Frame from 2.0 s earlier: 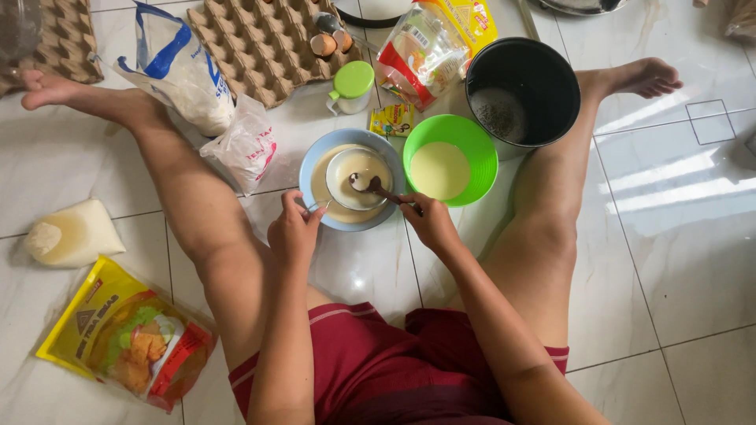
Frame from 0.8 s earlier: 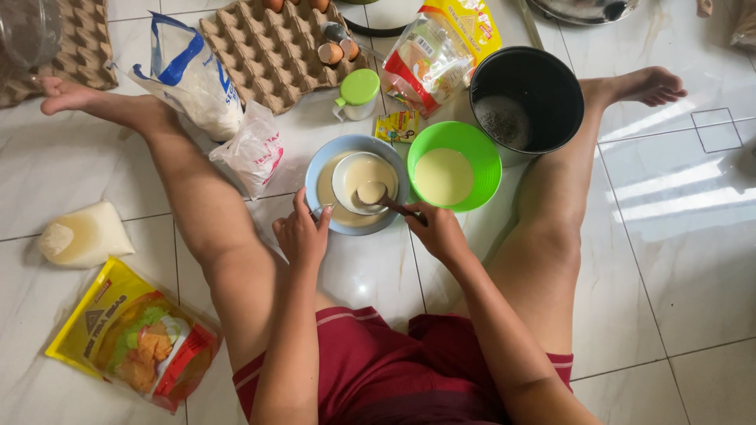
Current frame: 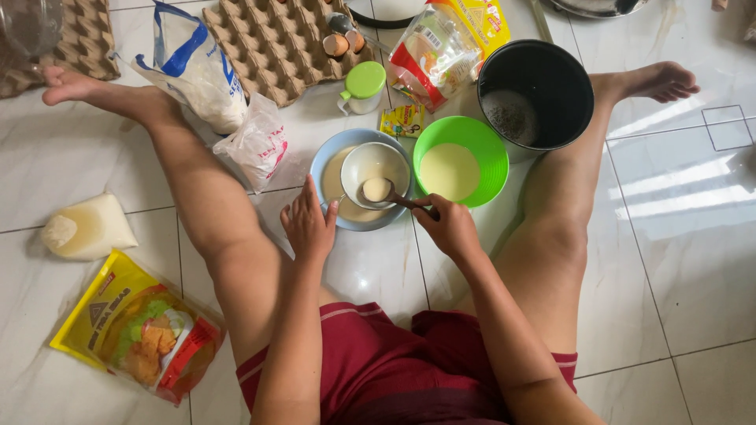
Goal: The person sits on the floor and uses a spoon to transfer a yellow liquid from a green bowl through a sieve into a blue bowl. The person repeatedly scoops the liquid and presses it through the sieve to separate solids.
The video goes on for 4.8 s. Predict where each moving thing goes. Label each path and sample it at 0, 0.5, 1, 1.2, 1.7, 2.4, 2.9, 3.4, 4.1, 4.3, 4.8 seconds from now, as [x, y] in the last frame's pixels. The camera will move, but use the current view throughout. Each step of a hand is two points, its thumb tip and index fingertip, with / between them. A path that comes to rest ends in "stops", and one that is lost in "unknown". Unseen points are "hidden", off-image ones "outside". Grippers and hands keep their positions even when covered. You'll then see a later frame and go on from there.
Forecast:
dark brown spoon: [398, 199] [403, 194] [407, 194] [402, 187] [400, 158] [402, 195] [400, 181] [393, 194] [393, 197] [399, 191] [388, 196]
left hand: [334, 203]/[308, 178] [336, 203]/[309, 176] [340, 205]/[323, 182] [340, 205]/[335, 199] stops
right hand: [418, 216]/[416, 206] [422, 213]/[422, 202] [424, 217]/[422, 205] [422, 213]/[418, 200] [430, 203]/[426, 189] [419, 211]/[417, 202] [415, 213]/[412, 196] [418, 219]/[411, 201] [416, 219]/[411, 204] [420, 218]/[414, 203] [411, 224]/[405, 209]

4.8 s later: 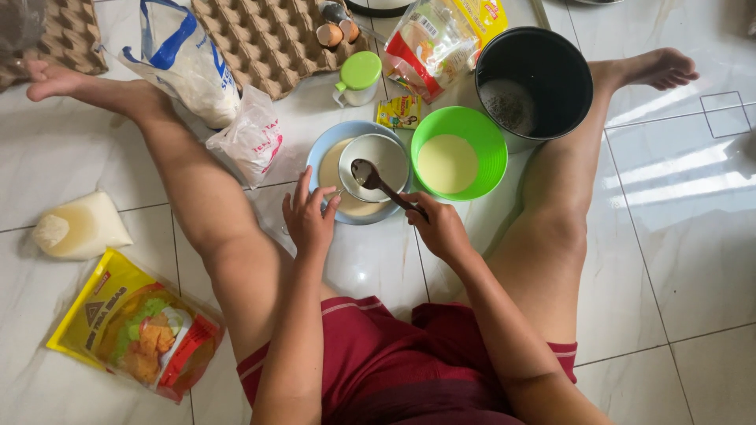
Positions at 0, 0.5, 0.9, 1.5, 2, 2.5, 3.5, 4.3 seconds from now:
dark brown spoon: [386, 189] [387, 193] [400, 180] [471, 165] [473, 165] [510, 131] [462, 151] [468, 152]
right hand: [410, 217]/[403, 202] [413, 216]/[406, 200] [424, 209]/[418, 192] [482, 188]/[487, 181] [485, 191]/[490, 181] [516, 170]/[527, 159] [476, 184]/[464, 174] [481, 184]/[469, 172]

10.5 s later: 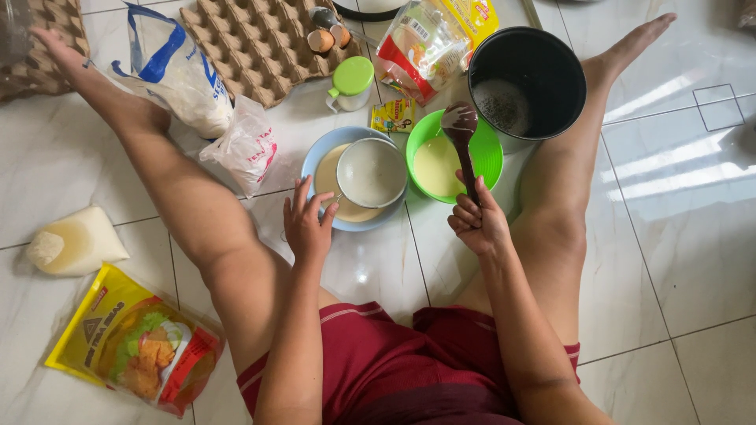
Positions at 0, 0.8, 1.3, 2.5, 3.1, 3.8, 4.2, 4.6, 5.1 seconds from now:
dark brown spoon: [464, 151] [472, 151] [473, 152] [454, 155] [450, 168] [448, 175] stops
right hand: [479, 179]/[459, 172] [482, 179]/[461, 171] [482, 179]/[464, 178] [475, 182]/[471, 175] [459, 193]/[465, 178] stops

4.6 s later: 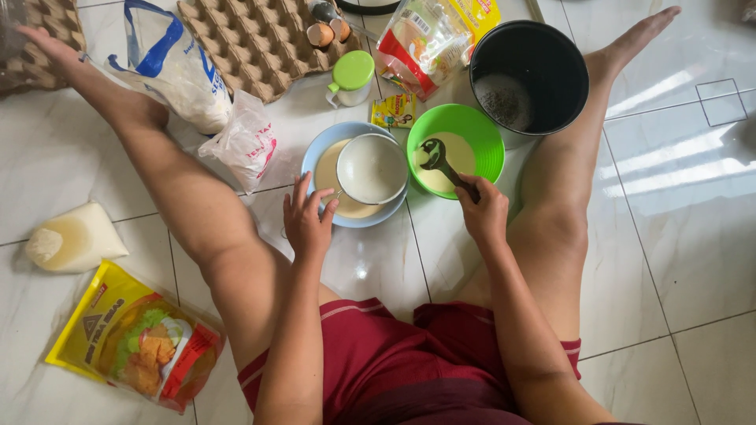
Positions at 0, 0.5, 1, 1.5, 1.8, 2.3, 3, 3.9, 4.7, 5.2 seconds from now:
dark brown spoon: [448, 171] [446, 171] [448, 172] [445, 165] [447, 161] [419, 169] [406, 169] [405, 188] [403, 173] [400, 167]
right hand: [459, 191]/[462, 178] [459, 191]/[463, 178] [460, 191]/[463, 179] [466, 186]/[470, 174] [469, 184]/[473, 171] [440, 197]/[441, 184] [434, 198]/[431, 190] [422, 209]/[421, 197] [423, 201]/[422, 188] [425, 200]/[421, 186]

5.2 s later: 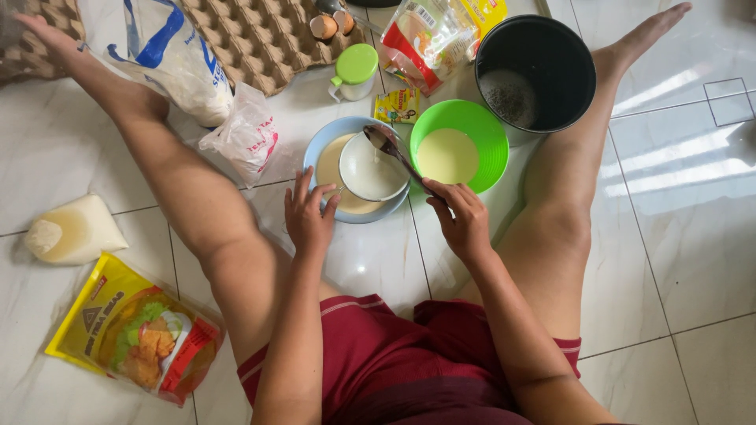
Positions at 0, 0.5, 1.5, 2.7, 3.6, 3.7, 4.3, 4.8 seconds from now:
left hand: [338, 196]/[332, 190] [338, 196]/[333, 189] [329, 197]/[322, 189] [320, 197]/[303, 183] [316, 193]/[298, 184] [316, 192]/[298, 184] [317, 193]/[298, 184] [322, 195]/[302, 185]

